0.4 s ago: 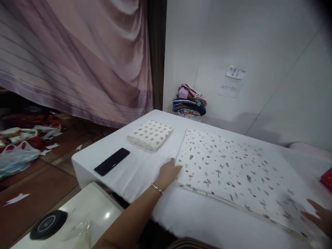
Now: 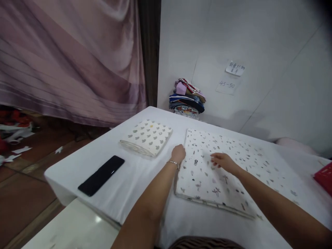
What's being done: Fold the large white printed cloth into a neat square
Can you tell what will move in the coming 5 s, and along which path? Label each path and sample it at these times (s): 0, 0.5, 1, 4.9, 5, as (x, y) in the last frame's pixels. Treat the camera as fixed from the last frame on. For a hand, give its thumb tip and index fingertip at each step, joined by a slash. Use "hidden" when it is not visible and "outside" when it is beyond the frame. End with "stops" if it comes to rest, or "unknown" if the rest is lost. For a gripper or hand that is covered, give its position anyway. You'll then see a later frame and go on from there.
large white printed cloth: (236, 160) (231, 151) (234, 150) (208, 167) (208, 167)
right hand: (213, 158)/(210, 158) (186, 137)/(188, 141) (187, 137)/(188, 140) (189, 128)/(189, 128) (189, 128)/(189, 128)

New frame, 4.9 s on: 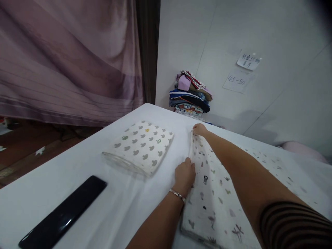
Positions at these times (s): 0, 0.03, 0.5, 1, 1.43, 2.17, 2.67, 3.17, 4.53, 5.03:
large white printed cloth: (220, 187) (221, 187) (225, 188) (225, 188) (228, 186) (227, 185) (229, 184) (230, 183) (218, 183) (213, 182)
right hand: (193, 131)/(194, 131) (193, 131)/(194, 131) (191, 140)/(193, 143) (190, 139)/(193, 143) (195, 143)/(191, 142) (199, 141)/(195, 142) (195, 140)/(191, 140) unknown

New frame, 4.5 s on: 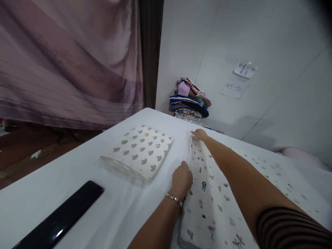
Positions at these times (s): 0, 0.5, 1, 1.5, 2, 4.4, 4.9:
large white printed cloth: (218, 190) (213, 189) (211, 191) (218, 190) (218, 192) (274, 209) (279, 214)
left hand: (187, 172)/(187, 169) (187, 173)/(187, 170) (187, 173)/(187, 169) (187, 173)/(187, 168) (187, 173)/(187, 168) (194, 212)/(185, 214) (192, 215)/(185, 213)

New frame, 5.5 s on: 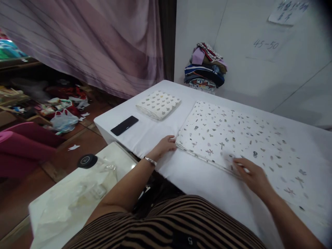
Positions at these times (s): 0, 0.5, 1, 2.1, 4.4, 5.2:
large white printed cloth: (241, 138) (236, 138) (234, 137) (234, 137) hidden (229, 139)
right hand: (236, 164)/(234, 162) (179, 145)/(178, 144) (179, 147)/(178, 146) (181, 142)/(178, 144) unknown

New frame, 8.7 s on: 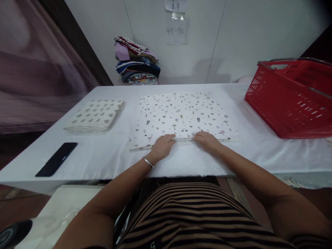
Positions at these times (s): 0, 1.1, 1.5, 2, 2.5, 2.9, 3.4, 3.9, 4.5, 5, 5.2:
left hand: (172, 144)/(174, 144) (173, 145)/(175, 146) (173, 145)/(176, 145) (173, 145)/(176, 145) (171, 145)/(173, 145) (167, 145)/(169, 145) (166, 147)/(167, 149) (166, 147)/(167, 148) (160, 147)/(166, 145) (159, 146)/(164, 145) (157, 146)/(161, 145)
right hand: (199, 140)/(193, 141) (195, 142)/(192, 142) (196, 142)/(193, 142) (182, 143)/(181, 142) (182, 144)/(181, 143) (182, 144)/(181, 143) (177, 146)/(175, 144) (170, 146)/(170, 147) (170, 147)/(168, 149) (168, 145)/(165, 146) (167, 146)/(166, 148)

